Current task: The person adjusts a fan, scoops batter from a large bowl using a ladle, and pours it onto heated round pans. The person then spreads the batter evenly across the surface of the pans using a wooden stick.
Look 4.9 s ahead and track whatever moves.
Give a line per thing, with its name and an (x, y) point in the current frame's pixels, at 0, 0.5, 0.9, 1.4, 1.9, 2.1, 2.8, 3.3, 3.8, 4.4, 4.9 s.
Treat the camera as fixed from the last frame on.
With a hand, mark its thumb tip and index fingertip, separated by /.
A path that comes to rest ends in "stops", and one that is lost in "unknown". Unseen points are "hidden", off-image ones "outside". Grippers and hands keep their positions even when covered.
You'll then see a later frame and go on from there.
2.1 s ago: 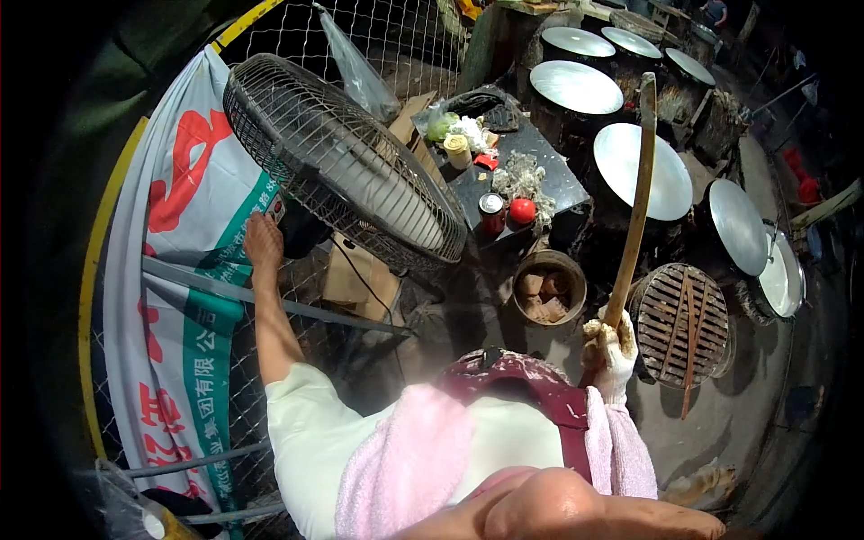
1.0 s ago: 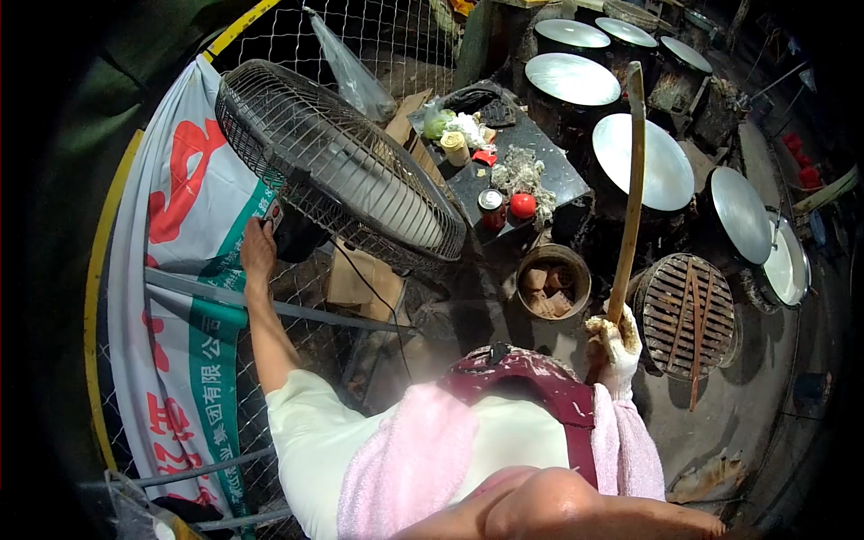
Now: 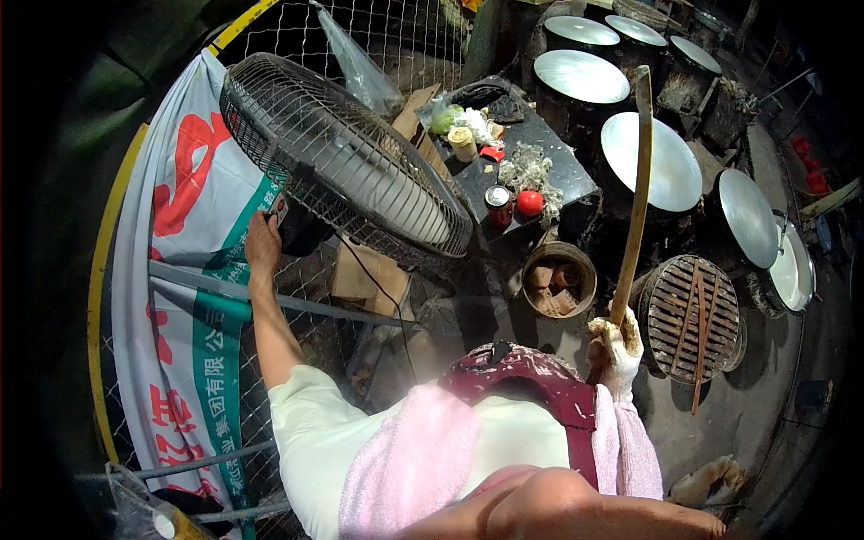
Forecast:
long flat wooden stick: (639, 202) (639, 204) (637, 204) (635, 203) (635, 203) (635, 203) (634, 204) (635, 204) (634, 204) (625, 202) (574, 145)
right hand: (612, 325)/(617, 303) (612, 326)/(617, 305) (612, 326)/(616, 304) (611, 325)/(617, 302) (610, 326)/(615, 303) (611, 323)/(617, 301) (614, 323)/(618, 300) (614, 325)/(619, 301) (615, 323)/(619, 300) (605, 324)/(611, 301) (512, 295)/(545, 224)

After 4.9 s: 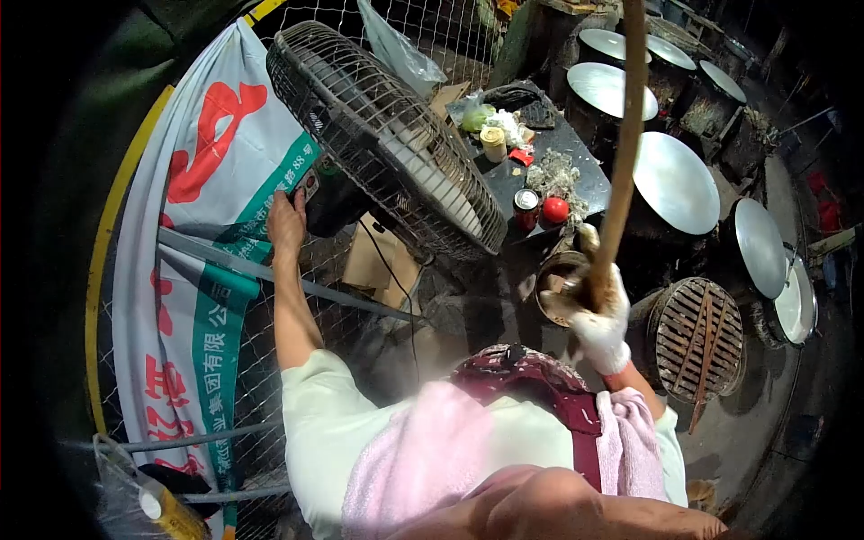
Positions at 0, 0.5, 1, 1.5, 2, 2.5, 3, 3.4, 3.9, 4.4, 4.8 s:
black metal pedestal fan: (386, 142) (385, 139) (388, 135) (387, 133) (381, 141) (369, 149) (369, 149) (368, 149) (369, 149) (378, 146) (378, 146)
long flat wooden stick: (625, 162) (528, 118) (541, 109) (541, 118) (581, 140) (706, 219) (703, 224) (699, 225) (575, 157) (541, 152) (546, 151)
right hand: (550, 299)/(589, 234) (470, 258)/(508, 202) (486, 250)/(508, 201) (487, 248)/(511, 195) (515, 270)/(555, 216) (629, 317)/(662, 290) (630, 322)/(660, 297) (624, 325)/(653, 300) (565, 299)/(578, 260) (503, 272)/(500, 242) (500, 268)/(495, 244)

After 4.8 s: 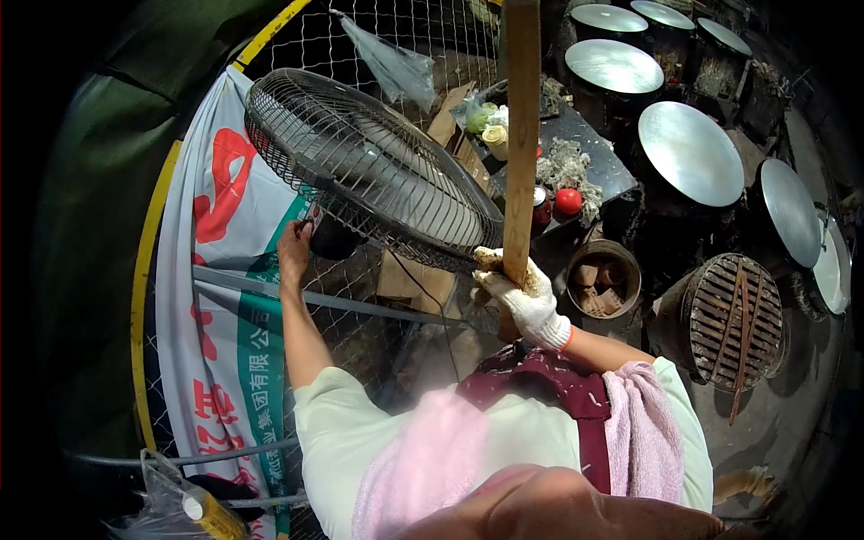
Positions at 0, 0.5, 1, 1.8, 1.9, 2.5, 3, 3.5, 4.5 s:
long flat wooden stick: (521, 148) (542, 148) (542, 145) (593, 155) (578, 170) (534, 185) (556, 181) (568, 174) (675, 207)
left hand: (308, 222)/(302, 222) (307, 228)/(302, 221) (307, 230)/(300, 220) (274, 230)/(263, 223) (250, 215)/(238, 202) (288, 81)/(287, 65) (274, 97)/(272, 78) unknown
right hand: (489, 277)/(484, 253) (493, 268)/(489, 242) (495, 266)/(491, 239) (545, 256)/(546, 238) (543, 254)/(542, 244) (504, 267)/(505, 252) (507, 260)/(511, 248) (511, 254)/(518, 243) (613, 300)/(609, 285)

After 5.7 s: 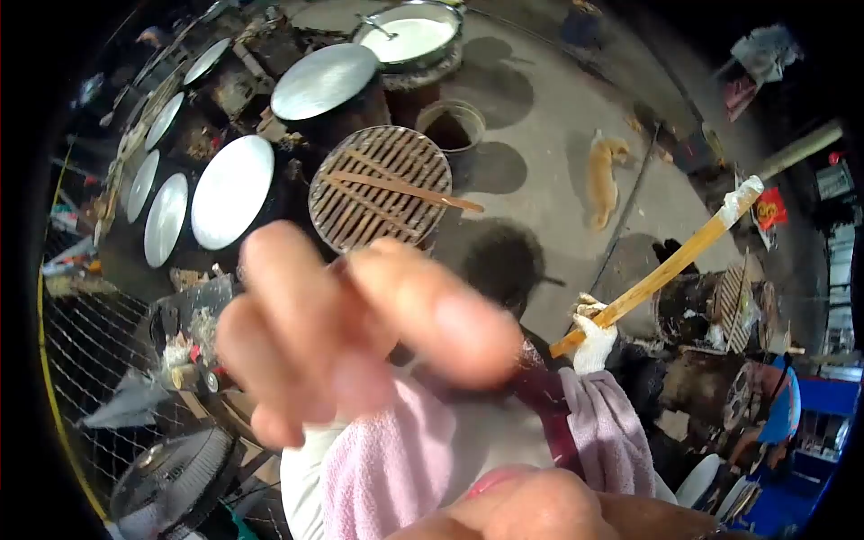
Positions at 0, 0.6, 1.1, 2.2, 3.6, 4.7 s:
long flat wooden stick: (661, 274) (729, 199) (714, 120) outside outside outside
left hand: (335, 439)/(333, 408) (750, 84)/(758, 80) outside outside outside outside/(387, 3)
right hand: (579, 318)/(587, 301) (680, 215)/(681, 208) (674, 132)/(676, 129) (611, 7)/(610, 5) outside outside

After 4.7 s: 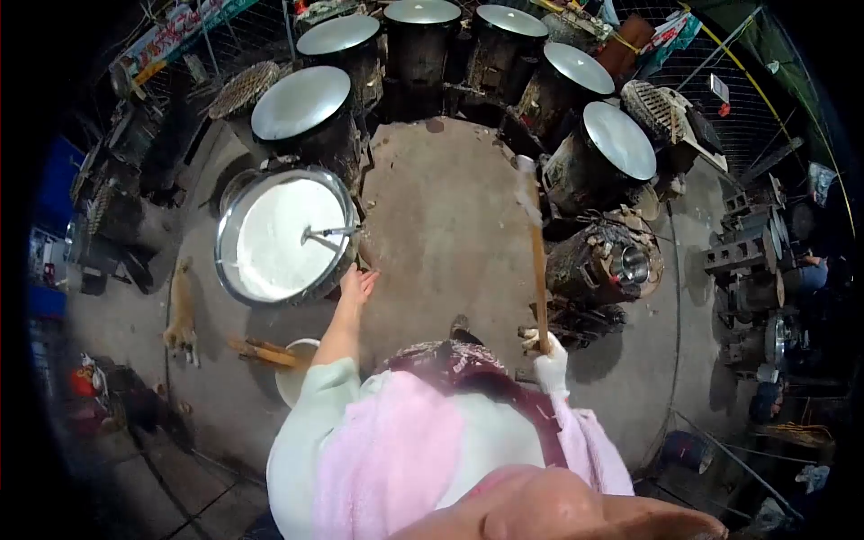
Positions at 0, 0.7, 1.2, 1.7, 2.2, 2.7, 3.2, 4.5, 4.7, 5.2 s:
long flat wooden stick: (539, 256) (439, 158) (398, 167) (376, 160) (390, 167) (383, 215) (305, 165) (374, 170) (377, 169) (383, 201)
metal ladle: (328, 232) (320, 235) (277, 220) (304, 217) (307, 208) (337, 220) (227, 149) (310, 213) (306, 198) (330, 231)
left hand: (353, 261)/(360, 271) (341, 229)/(345, 235) (289, 242)/(277, 241) (308, 232)/(308, 238) (313, 223)/(314, 232) (340, 234)/(347, 230) (227, 169)/(247, 160) (311, 227)/(310, 230) (310, 215)/(309, 223) (333, 240)/(343, 244)
right hand: (531, 353)/(529, 339) (493, 227)/(484, 214) (469, 200)/(457, 192) (437, 189)/(428, 178) (435, 194)/(437, 183) (436, 218)/(431, 210) (398, 178)/(382, 159) (428, 193)/(425, 179) (427, 192)/(426, 177) (435, 210)/(432, 200)

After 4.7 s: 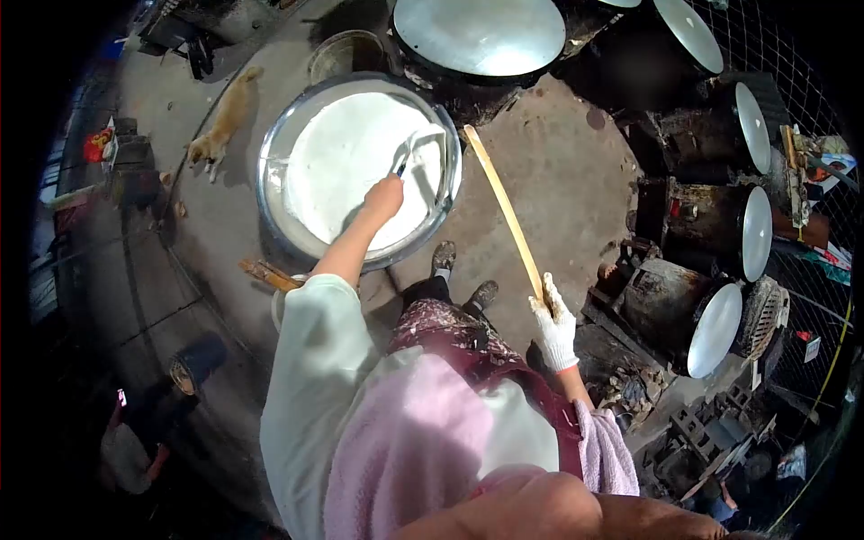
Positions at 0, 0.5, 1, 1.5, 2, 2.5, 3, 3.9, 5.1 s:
long flat wooden stick: (510, 213) (488, 243) (470, 275) (513, 230) (528, 229) (524, 226) (537, 223) (755, 269) (764, 288)
metal ladle: (408, 155) (410, 218) (401, 256) (92, 350) (264, 220) (331, 202) (280, 182) (790, 215) (789, 250)
left hand: (399, 184)/(392, 188) (407, 230)/(414, 243) (391, 277)/(407, 282) (158, 395)/(202, 382) (271, 242)/(293, 244) (324, 221)/(340, 222) (289, 218)/(317, 213) (784, 206)/(784, 225) (787, 243)/(782, 246)
right hand: (535, 304)/(549, 279) (525, 312)/(533, 290) (534, 344)/(535, 316) (555, 336)/(571, 307) (555, 327)/(571, 299) (557, 317)/(572, 289) (559, 314)/(577, 289) (735, 296)/(731, 295) (754, 276)/(748, 283)

